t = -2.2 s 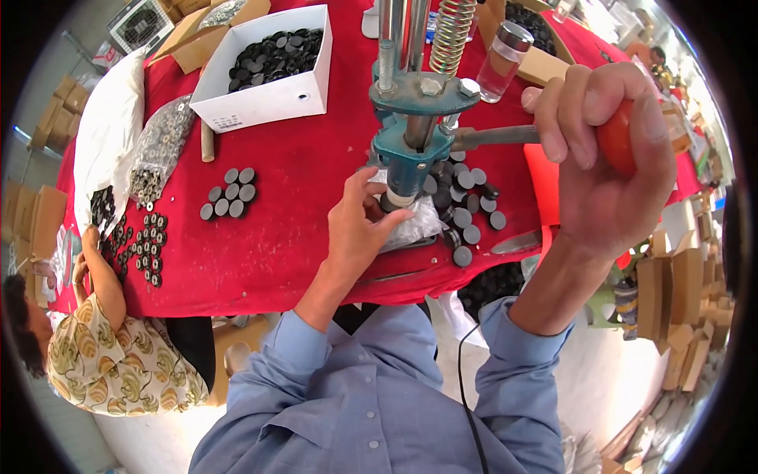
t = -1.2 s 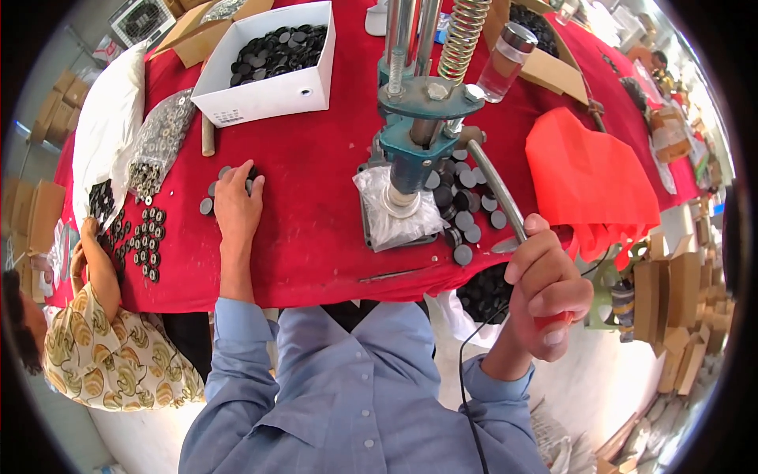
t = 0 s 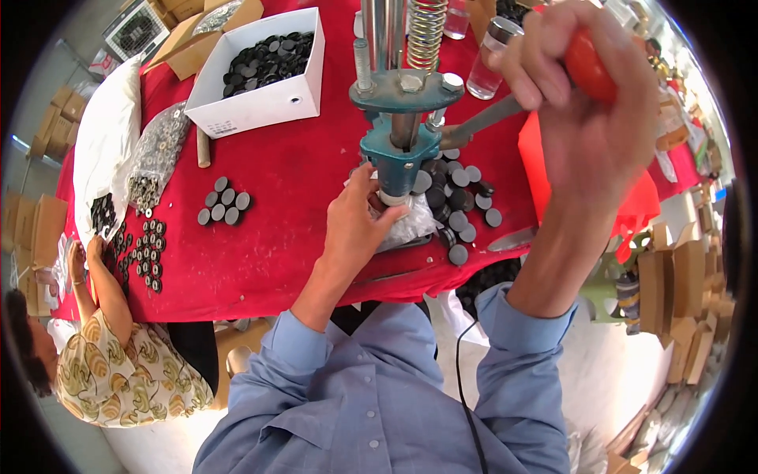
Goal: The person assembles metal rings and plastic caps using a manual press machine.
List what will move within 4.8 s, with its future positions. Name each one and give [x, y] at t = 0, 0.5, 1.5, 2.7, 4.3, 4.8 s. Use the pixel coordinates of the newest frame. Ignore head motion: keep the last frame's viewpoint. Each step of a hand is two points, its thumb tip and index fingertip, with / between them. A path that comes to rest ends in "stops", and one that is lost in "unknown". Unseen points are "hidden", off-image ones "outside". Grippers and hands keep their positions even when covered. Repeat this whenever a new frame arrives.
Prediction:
press lever with red ball knob: [521, 101] [492, 209] [541, 128] [524, 181] [536, 135] [521, 80]
black plastic cap: [204, 216] [252, 212] [379, 206] hidden hidden hidden
black plastic cap: [232, 216] [232, 216] [232, 216] [261, 232] hidden hidden
black plastic cap: [243, 200] [243, 200] [243, 200] [243, 200] [237, 216] [379, 204]
left hand: [403, 210]/[374, 164] [251, 204]/[231, 188] [390, 216]/[355, 174] [270, 234]/[258, 217] [242, 223]/[232, 210] [390, 215]/[361, 182]
right hand: [622, 27]/[550, 49] [543, 349]/[522, 307] [652, 102]/[578, 114] [631, 260]/[578, 229] [653, 129]/[577, 125] [629, 9]/[553, 17]

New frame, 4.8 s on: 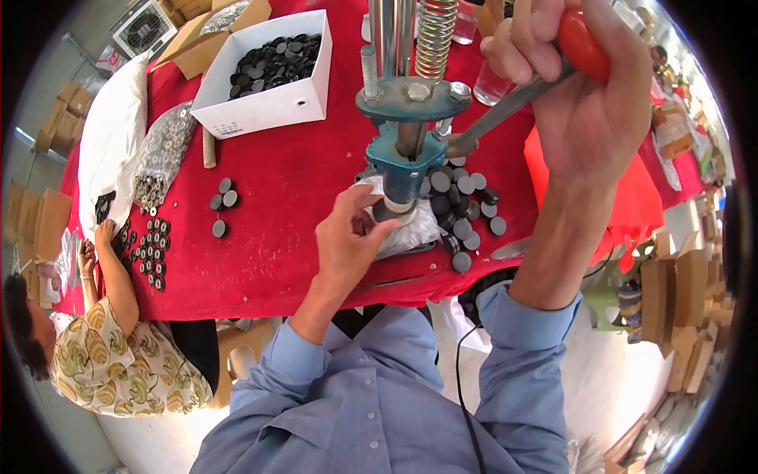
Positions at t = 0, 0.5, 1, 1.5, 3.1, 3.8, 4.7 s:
press lever with red ball knob: [527, 92] [525, 169] [510, 217] [525, 109] [521, 202] [533, 122] [502, 226]
black plastic cap: [219, 229] [219, 229] [229, 241] [375, 204] hidden hidden hidden
black plastic cap: [230, 198] [230, 198] [230, 198] [230, 198] [307, 222] [387, 211] hidden
black plastic cap: [217, 203] [217, 203] [217, 203] [217, 203] [299, 233] [294, 229] [296, 240]
black plastic cap: [225, 185] [225, 185] [225, 185] [225, 185] [293, 201] stops
left hand: [395, 221]/[367, 187] [380, 216]/[358, 183] [239, 237]/[229, 221] [396, 217]/[371, 179] [314, 228]/[310, 204] [405, 218]/[388, 200] [307, 242]/[298, 224]
right hand: [637, 21]/[561, 29] [651, 223]/[585, 210] [571, 352]/[543, 299] [625, 50]/[563, 73] [607, 315]/[566, 269] [635, 70]/[569, 90] [539, 364]/[526, 324]

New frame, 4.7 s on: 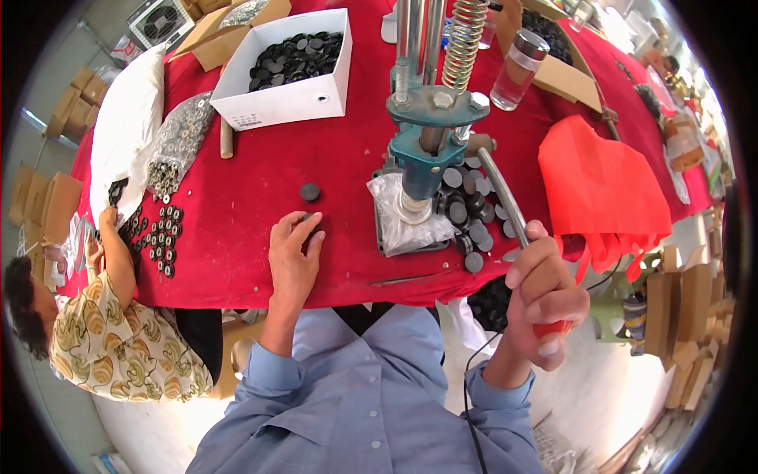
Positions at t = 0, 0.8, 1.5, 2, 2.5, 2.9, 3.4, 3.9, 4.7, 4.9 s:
press lever with red ball knob: [514, 216] [530, 129] [508, 211] [538, 144] [522, 196] [515, 217] [532, 210] [541, 104] [476, 66] [476, 66]
black plastic cap: [310, 231] [396, 201] hidden hidden hidden hidden hidden hidden hidden hidden
black plastic cap: [310, 192] [310, 192] [315, 204] [399, 201] hidden hidden hidden [351, 219] [323, 234] [366, 252]
left hand: [320, 234]/[313, 216] [414, 214]/[389, 171] [330, 206]/[322, 187] [417, 215]/[394, 173] [414, 224]/[383, 179] [415, 221]/[396, 181] [404, 207]/[392, 170] [340, 211]/[358, 198] [328, 242]/[330, 222] [364, 260]/[364, 238]
right hand: [548, 350]/[535, 313] [648, 137]/[585, 142] [552, 343]/[535, 301] [641, 156]/[582, 146] [599, 309]/[567, 274] [551, 340]/[537, 307] [556, 288]/[527, 270] [596, 26]/[564, 25] [435, 245]/[451, 211] [381, 270]/[389, 233]

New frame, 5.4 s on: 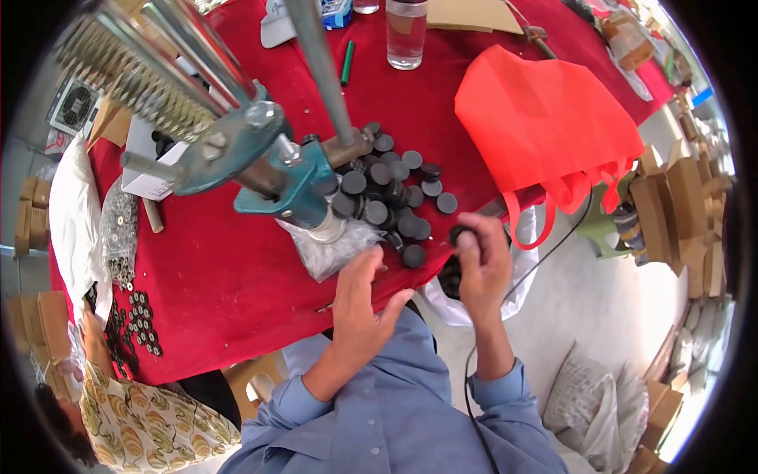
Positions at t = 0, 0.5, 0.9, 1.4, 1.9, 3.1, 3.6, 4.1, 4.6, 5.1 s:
bunch of black plastic caps: [409, 216] [410, 198] [437, 172] [435, 184] [433, 188] [425, 195] [426, 186] [437, 199] [494, 230] [524, 237]
left hand: [405, 288]/[384, 253] [424, 253]/[399, 207] [448, 221]/[422, 173] [437, 227]/[415, 182] [442, 223]/[424, 176] [431, 223]/[397, 173] [436, 220]/[403, 167] [436, 224]/[409, 173] [481, 254]/[482, 191] [513, 254]/[530, 217]
right hand: [457, 239]/[456, 223] [417, 190]/[420, 157] [435, 181]/[432, 150] [357, 236]/[343, 193] [346, 234]/[333, 206] [417, 173]/[416, 145] [428, 167]/[418, 150] [427, 185]/[414, 161] [484, 210]/[477, 182] [524, 224]/[519, 204]

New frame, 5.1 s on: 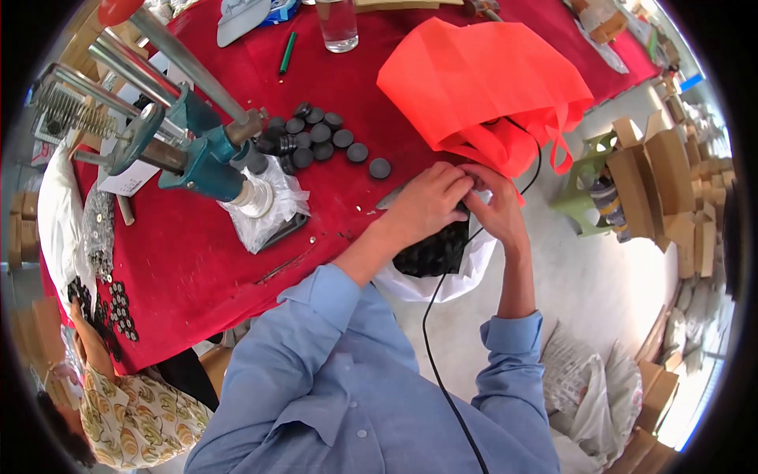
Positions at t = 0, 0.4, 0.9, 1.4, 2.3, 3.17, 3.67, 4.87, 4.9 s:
bunch of black plastic caps: [311, 136] [311, 136] [322, 140] [339, 162] [380, 156] [442, 179] [438, 164] [442, 176] [441, 178]
left hand: [460, 224]/[473, 184] [373, 230]/[374, 213] [355, 242]/[358, 231] [355, 224]/[328, 186] [386, 184]/[328, 123] [442, 211]/[442, 147] [443, 182]/[440, 137] [436, 140]/[441, 135] [432, 138]/[437, 133]
right hand: [468, 192]/[462, 171] [356, 157]/[347, 135] [243, 167]/[250, 144] [335, 157]/[330, 142] [383, 115]/[374, 105] [444, 175]/[448, 154] [453, 157]/[448, 143] [428, 190]/[440, 154] [424, 191]/[436, 155]

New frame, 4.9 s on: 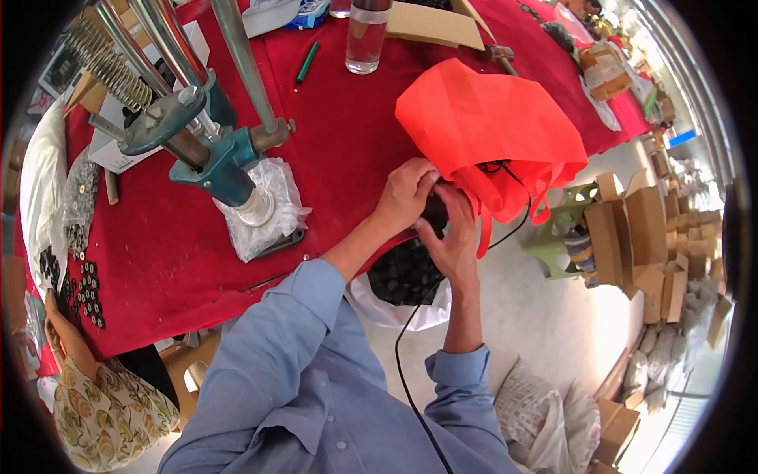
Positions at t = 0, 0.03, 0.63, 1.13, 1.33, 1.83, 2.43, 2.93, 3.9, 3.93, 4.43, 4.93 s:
black plastic cap: hidden hidden [416, 212] [401, 224] [403, 229] [396, 256] [391, 299] [401, 287] hidden hidden hidden hidden
black plastic cap: hidden hidden hidden hidden hidden hidden hidden hidden [397, 255] [398, 256] [407, 305] [399, 308]
left hand: [436, 177]/[441, 173] [432, 174]/[438, 171] [410, 221]/[415, 196] [396, 235]/[399, 208] [391, 243]/[395, 218] [386, 260]/[391, 246] [377, 297]/[378, 284] [344, 318]/[345, 303] [360, 332]/[363, 316] [360, 330]/[362, 314] [396, 313]/[398, 292] [387, 310]/[386, 294]
right hand: [420, 223]/[438, 191] [417, 224]/[434, 192] [430, 222]/[435, 194] [403, 239]/[408, 211] [398, 243]/[407, 220] [401, 262]/[405, 245] [384, 298]/[396, 284] [399, 290]/[405, 278] [397, 261]/[399, 249] [397, 262]/[399, 250] [409, 309]/[415, 291] [401, 309]/[409, 295]

